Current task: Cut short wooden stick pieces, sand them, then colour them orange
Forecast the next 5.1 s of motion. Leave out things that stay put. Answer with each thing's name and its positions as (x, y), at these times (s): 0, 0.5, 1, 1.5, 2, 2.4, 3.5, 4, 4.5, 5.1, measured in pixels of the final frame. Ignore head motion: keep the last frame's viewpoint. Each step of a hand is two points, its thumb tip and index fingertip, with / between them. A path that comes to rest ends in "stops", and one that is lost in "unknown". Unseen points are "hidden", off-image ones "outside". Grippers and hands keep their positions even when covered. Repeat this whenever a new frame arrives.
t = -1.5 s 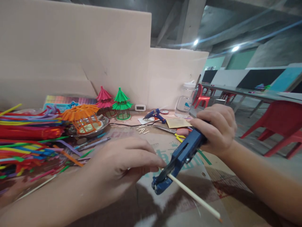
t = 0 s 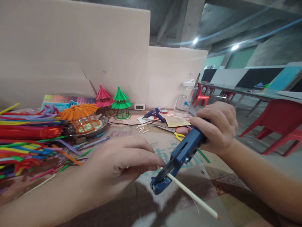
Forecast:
blue cutting pliers: (181, 158) (181, 158) (179, 155) (171, 144) (172, 146) (172, 146) (173, 147) (173, 147) (170, 146) (157, 141)
pale wooden stick: (192, 195) (192, 197) (187, 191) (169, 169) (171, 173) (171, 174) (172, 176) (170, 177) (169, 155) hidden
left hand: (151, 161)/(164, 173) (152, 162)/(163, 175) (151, 159)/(161, 170) (149, 150)/(155, 156) (150, 152)/(156, 158) (150, 152)/(156, 160) (151, 153)/(156, 161) (150, 153)/(156, 161) (148, 152)/(157, 136) (147, 151)/(154, 132)
right hand: (180, 127)/(186, 124) (179, 129)/(186, 124) (178, 130)/(184, 124) (179, 126)/(175, 125) (177, 128)/(175, 127) (177, 127)/(176, 126) (177, 127)/(176, 127) (175, 130)/(177, 129) (175, 134)/(175, 134) (158, 151)/(161, 148)

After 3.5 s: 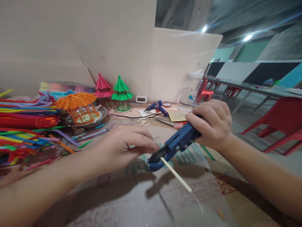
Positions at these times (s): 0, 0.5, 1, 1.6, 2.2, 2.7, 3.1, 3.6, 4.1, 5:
blue cutting pliers: (177, 143) (177, 143) (173, 142) (158, 136) (159, 136) (145, 170) (150, 154) (188, 104) (168, 101) (179, 99)
pale wooden stick: (176, 175) (174, 176) (172, 151) hidden hidden hidden hidden hidden hidden hidden
left hand: (152, 148)/(158, 157) (152, 148)/(158, 157) (149, 147)/(160, 130) (149, 146)/(158, 125) (150, 146)/(160, 124) unknown
right hand: (182, 121)/(181, 121) (180, 124)/(183, 124) (180, 128)/(179, 128) (159, 146)/(163, 143) (158, 144)/(167, 146) (160, 163)/(156, 158) (164, 152)/(161, 142) (175, 103)/(181, 116) (153, 100)/(154, 115) (163, 97)/(163, 115)

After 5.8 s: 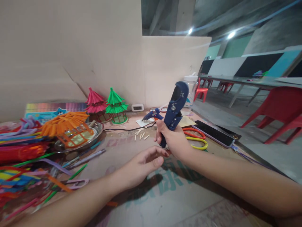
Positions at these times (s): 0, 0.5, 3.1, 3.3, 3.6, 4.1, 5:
blue cutting pliers: (174, 112) (182, 107) (178, 121) stops
yellow sandpaper sheet: (186, 121) (186, 121) (186, 121) (186, 121) (186, 121) (178, 124) (160, 195)
left hand: (167, 158)/(167, 158) (147, 138)/(148, 142) (143, 139)/(145, 140) (140, 146)/(140, 149) (139, 148)/(139, 149) (138, 146)/(139, 148) (140, 168)/(141, 169)
right hand: (157, 119)/(159, 137) (176, 119)/(182, 121) unknown

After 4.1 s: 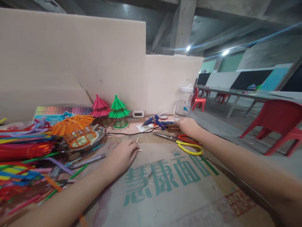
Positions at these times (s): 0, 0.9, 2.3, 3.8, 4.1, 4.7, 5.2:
yellow sandpaper sheet: (176, 129) (160, 185) (151, 189) (154, 186) (159, 184) (160, 185) (161, 184)
short wooden stick piece: hidden hidden (145, 169) (147, 172) (151, 153) (150, 161) (151, 159)
left hand: (137, 149)/(138, 151) (139, 168)/(140, 170) (145, 176)/(144, 177) (145, 181)/(149, 185) (145, 184)/(145, 172) (148, 187)/(144, 177) (147, 186)/(143, 177)
right hand: (176, 124)/(177, 126) (149, 149)/(149, 151) (144, 163)/(147, 166) (142, 179)/(144, 179) (147, 153)/(149, 158) (148, 166)/(152, 169) (149, 165)/(152, 169)

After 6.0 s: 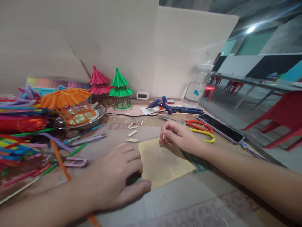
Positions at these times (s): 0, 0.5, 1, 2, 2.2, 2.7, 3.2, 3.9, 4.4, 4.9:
yellow sandpaper sheet: (164, 163) (170, 141) (160, 152) stops
short wooden stick piece: (164, 135) (170, 122) (162, 128) (155, 137) (155, 138) (155, 139) (155, 138) (157, 138) (154, 142) (155, 147)
left hand: (147, 180)/(142, 176) (148, 173)/(152, 160) (130, 131)/(130, 133) (154, 141)/(154, 143) (154, 140)/(152, 144) (155, 141)/(151, 145) (155, 142)/(150, 144) (139, 132)/(140, 129) (150, 166)/(150, 161) (152, 169)/(150, 163)
right hand: (160, 131)/(164, 135) (167, 118)/(170, 123) (162, 124)/(162, 127) (157, 137)/(154, 141) (156, 139)/(154, 142) (155, 140)/(155, 143) (157, 141)/(156, 144) (155, 140)/(159, 140) (154, 146)/(153, 145) (155, 145)/(155, 150)

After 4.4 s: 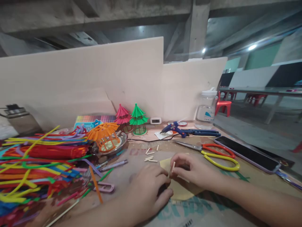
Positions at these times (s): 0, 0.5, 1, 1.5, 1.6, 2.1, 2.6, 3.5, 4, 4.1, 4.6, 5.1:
short wooden stick piece: (173, 168) (175, 173) (173, 165) (169, 167) (174, 166) (175, 159) (178, 193) (176, 197) stops
clear plastic set square: (184, 213) (184, 213) (184, 213) (184, 213) (184, 213) (186, 205) (184, 211) stops
left hand: (172, 194)/(171, 189) (174, 198)/(171, 191) (172, 196)/(170, 191) (170, 194)/(168, 190) (171, 193)/(168, 189) (177, 198)/(172, 191) (178, 220)/(185, 214) (176, 220)/(185, 215) (175, 221)/(185, 215) (175, 220)/(185, 216) stops
right hand: (174, 172)/(173, 171) (174, 171)/(175, 176) (175, 168)/(173, 173) (174, 169)/(172, 173) (175, 168)/(173, 172) (175, 160)/(174, 163) (180, 192)/(182, 196) (177, 192)/(175, 199) (178, 190)/(176, 201) (178, 188)/(177, 200) stops

